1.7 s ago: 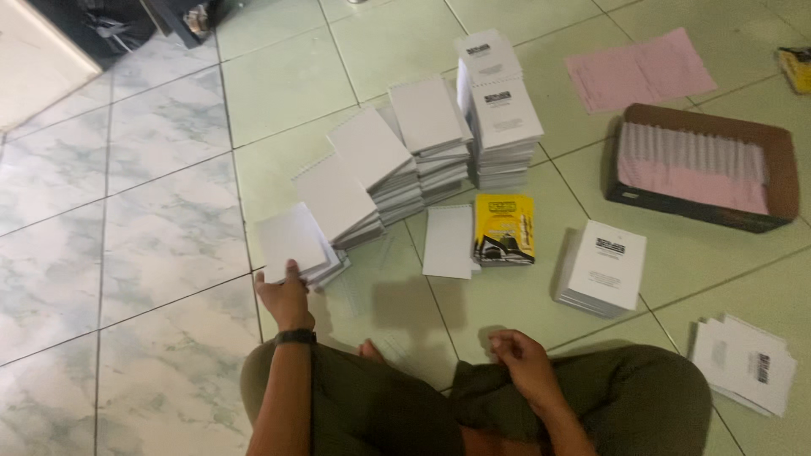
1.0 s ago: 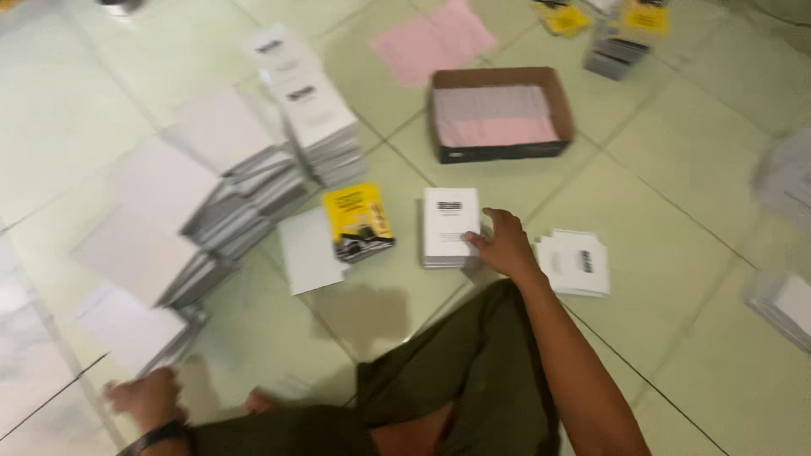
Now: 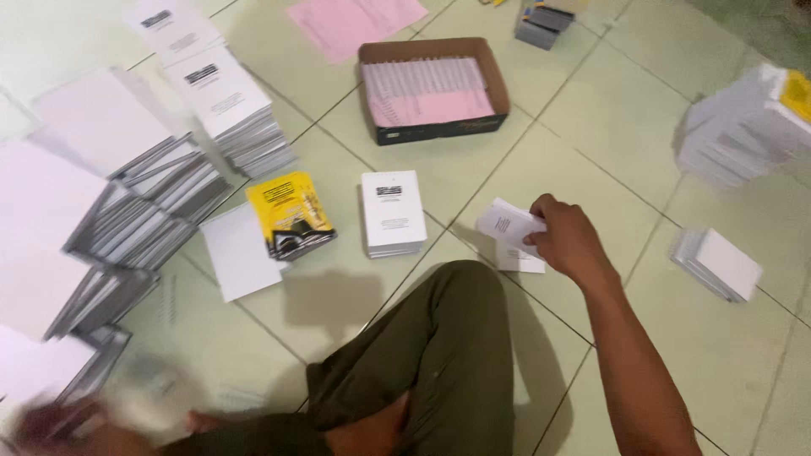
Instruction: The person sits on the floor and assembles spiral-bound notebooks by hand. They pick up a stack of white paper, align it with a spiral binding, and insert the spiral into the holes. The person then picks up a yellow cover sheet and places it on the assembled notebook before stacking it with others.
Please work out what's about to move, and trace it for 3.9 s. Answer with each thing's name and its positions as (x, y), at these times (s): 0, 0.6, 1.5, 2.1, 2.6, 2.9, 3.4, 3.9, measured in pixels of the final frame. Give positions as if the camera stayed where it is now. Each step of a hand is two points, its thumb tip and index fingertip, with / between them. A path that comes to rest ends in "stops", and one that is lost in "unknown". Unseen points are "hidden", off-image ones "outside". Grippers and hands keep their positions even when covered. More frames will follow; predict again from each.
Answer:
stack of white punched pages with black logo: (513, 227) (286, 350) (281, 318) (274, 320) (276, 318) (274, 318) (273, 317) (306, 296)
right hand: (528, 244)/(533, 220) (319, 356)/(311, 265) (317, 318)/(325, 272) (323, 309)/(315, 282) (318, 312)/(315, 279) (315, 303)/(311, 283) (319, 302)/(309, 287) (321, 306)/(310, 282)

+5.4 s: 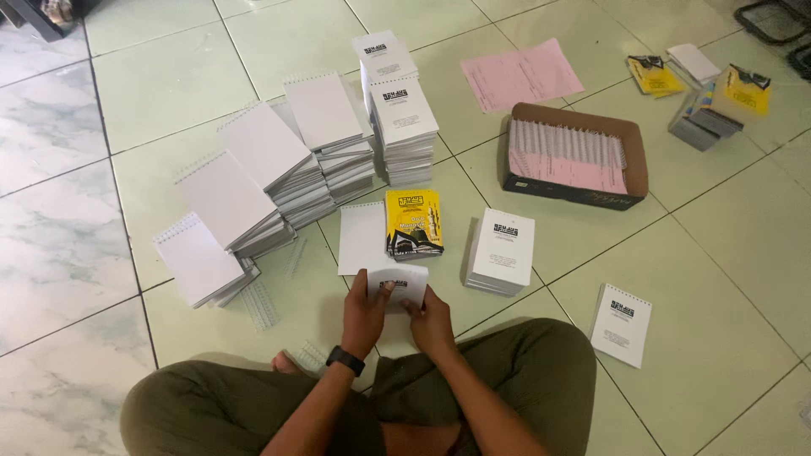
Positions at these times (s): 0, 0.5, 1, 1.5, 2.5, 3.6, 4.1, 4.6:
stack of white punched pages with black logo: (397, 284) (395, 280) (328, 297) (334, 295) (340, 291) (304, 303) (308, 307) (316, 293)
yellow cover sheet: (413, 222) (413, 222) (410, 218) (407, 220) (407, 214) (295, 281) (301, 287) (285, 268)
plain white back cover sheet: (362, 237) (362, 237) (362, 237) (362, 237) (362, 237) (355, 235) (354, 231) (327, 278)
left hand: (388, 282)/(375, 271) (387, 287)/(381, 273) (323, 290)/(323, 283) (331, 286)/(326, 277) (331, 283)/(333, 271) (288, 279)/(280, 273) (295, 285)/(287, 283) (285, 275)/(296, 266)
right hand: (407, 301)/(406, 288) (405, 290)/(406, 285) (428, 254)/(405, 229) (416, 247)/(407, 244) (419, 231)/(410, 218) (352, 254)/(350, 250) (350, 258)/(353, 256) (323, 325)/(314, 296)

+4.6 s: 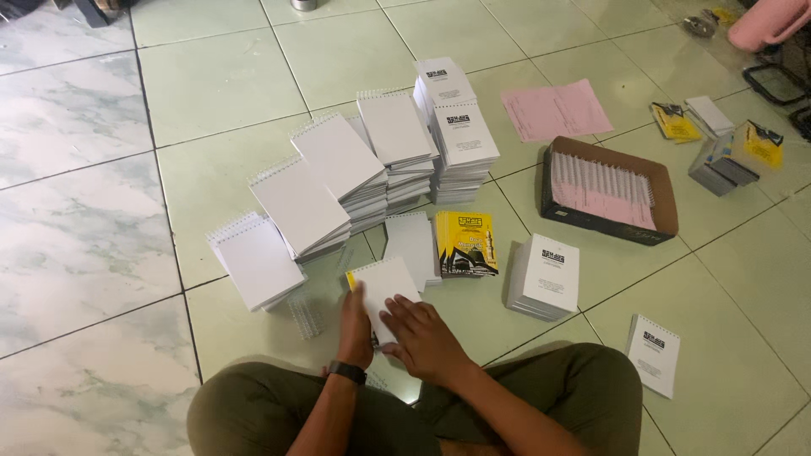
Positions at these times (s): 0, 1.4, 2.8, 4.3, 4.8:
stack of white punched pages with black logo: (387, 309) (443, 302) stops
left hand: (362, 289)/(364, 280) (431, 313)/(417, 286) (426, 313)/(426, 306) (428, 315)/(427, 305) (427, 318)/(419, 300)
right hand: (393, 342)/(385, 311) (457, 320)/(454, 316) (475, 316)/(465, 304) (472, 315)/(473, 312) (459, 316)/(458, 301)

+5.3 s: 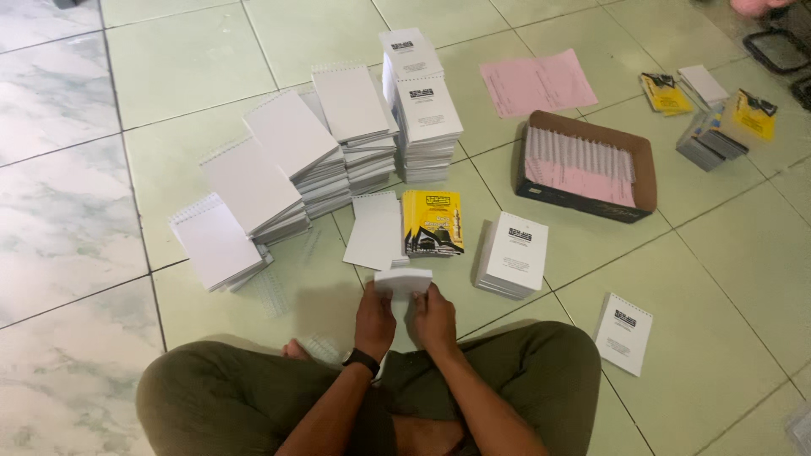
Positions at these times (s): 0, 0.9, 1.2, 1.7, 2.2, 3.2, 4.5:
stack of white punched pages with black logo: (403, 282) (276, 263) (233, 253) (248, 259) (270, 262) (292, 267) (418, 393)
plain white back cover sheet: (403, 285) (276, 263) (233, 253) (248, 259) (270, 262) (292, 267) (418, 393)
white spiral binding wire: (326, 348) hidden hidden (353, 305) (369, 291) (379, 320) (442, 333)
white spiral binding wire: hidden hidden hidden (320, 307) (335, 315) hidden (331, 324)
left hand: (387, 296)/(381, 280) (269, 268)/(259, 260) (223, 259)/(193, 262) (239, 266)/(231, 268) (263, 268)/(235, 262) (284, 271)/(278, 258) (403, 388)/(393, 358)
right hand: (420, 295)/(422, 287) (325, 320)/(321, 321) (316, 349)/(319, 342) (333, 322)/(344, 312) (360, 291)/(355, 290) (381, 294)/(369, 295) (450, 351)/(461, 311)

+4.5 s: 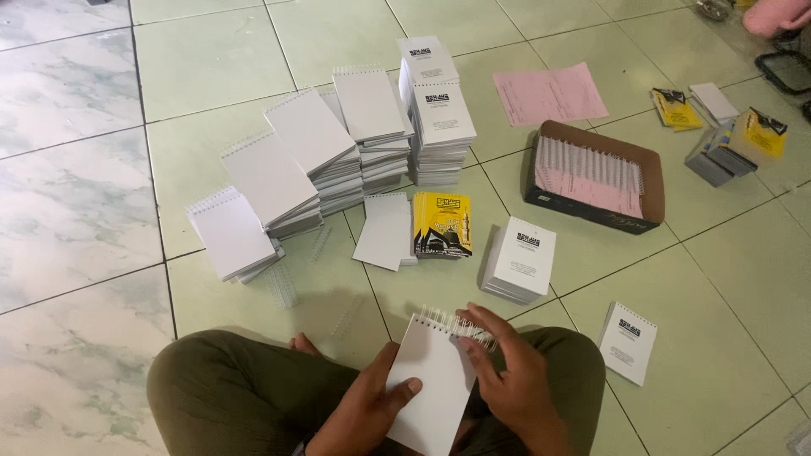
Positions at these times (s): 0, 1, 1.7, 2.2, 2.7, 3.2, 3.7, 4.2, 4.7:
stack of white punched pages with black logo: (431, 384) (436, 390) (441, 401) (424, 384) (436, 391) (434, 383) (417, 400) (416, 408) (409, 412)
plain white back cover sheet: (431, 384) (436, 390) (441, 401) (426, 388) (439, 396) (436, 390) (420, 408) (419, 416) (416, 426)
white spiral binding wire: (456, 327) (461, 339) (452, 341) (441, 325) (466, 340) (461, 343) (442, 363) (438, 373) (425, 394)
left hand: (415, 379)/(406, 350) (423, 392)/(431, 355) (420, 417)/(425, 377) (408, 394)/(409, 346) (419, 411)/(412, 376) (413, 402)/(409, 370) (409, 410)/(412, 381) (407, 419)/(395, 402) (406, 425)/(404, 401)
right hand: (463, 344)/(475, 305) (457, 359)/(447, 313) (434, 345)/(441, 354) (426, 328)/(426, 330) (443, 344)/(442, 342) (438, 349)/(452, 344) (427, 377)/(431, 363) (436, 376)/(430, 371) (422, 389)/(420, 383)

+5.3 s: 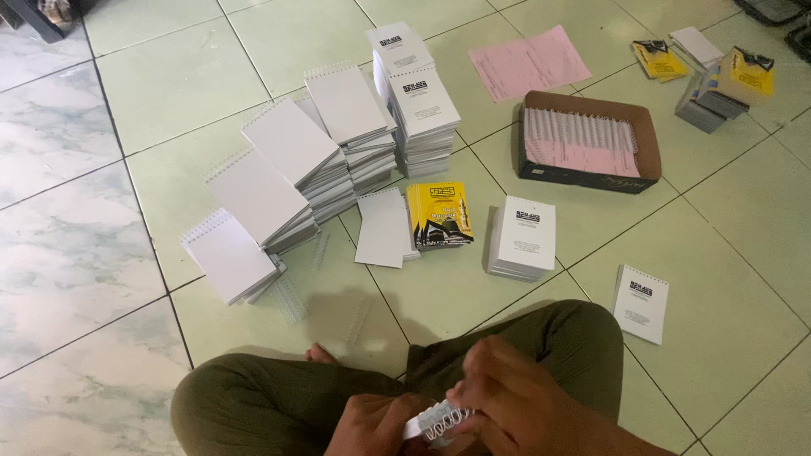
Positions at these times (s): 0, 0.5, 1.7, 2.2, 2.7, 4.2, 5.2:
stack of white punched pages with black logo: (433, 422) (429, 428) (422, 427) (415, 428) (418, 429) (390, 383) (434, 392)
white spiral binding wire: (449, 422) (447, 428) (443, 424) (440, 426) (445, 430) (450, 404) (450, 383)
left hand: (433, 423)/(428, 416) (456, 433)/(428, 409) (392, 410)/(393, 424) (402, 440)/(393, 414) (410, 442)/(394, 411) (402, 384)/(399, 383) (418, 404)/(420, 397)
right hand: (452, 419)/(455, 400) (451, 426)/(451, 399) (456, 406)/(454, 394) (452, 406)/(454, 391) (448, 438)/(452, 411) (463, 418)/(459, 400) (435, 389)/(435, 368)

